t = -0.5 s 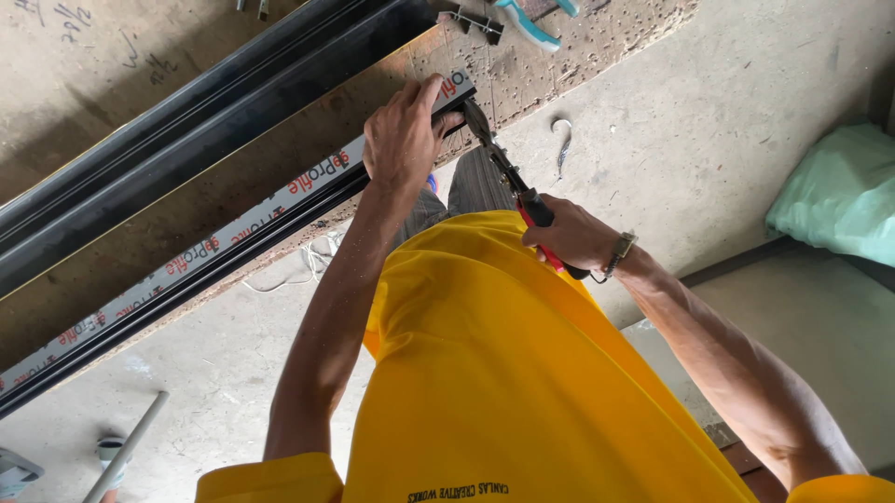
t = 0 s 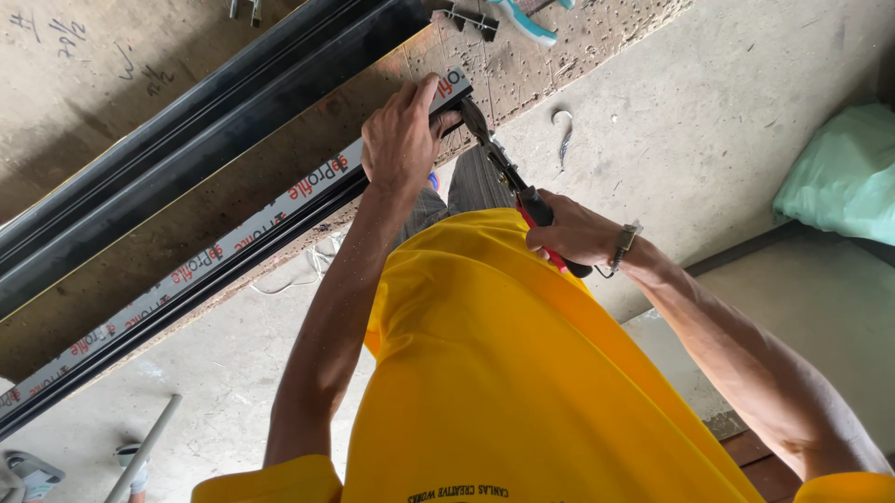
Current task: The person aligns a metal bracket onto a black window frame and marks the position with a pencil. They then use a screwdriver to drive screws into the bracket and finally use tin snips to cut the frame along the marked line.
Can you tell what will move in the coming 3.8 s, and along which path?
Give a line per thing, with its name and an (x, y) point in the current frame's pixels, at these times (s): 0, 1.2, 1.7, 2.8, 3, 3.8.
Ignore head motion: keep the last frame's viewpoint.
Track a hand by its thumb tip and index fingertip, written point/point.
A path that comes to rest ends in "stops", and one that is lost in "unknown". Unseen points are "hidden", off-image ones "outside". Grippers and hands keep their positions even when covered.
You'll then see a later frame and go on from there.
right hand: (532, 247)/(531, 230) (531, 245)/(532, 217) (525, 238)/(519, 217) (528, 234)/(516, 216) (528, 233)/(521, 214) (535, 232)/(531, 216)

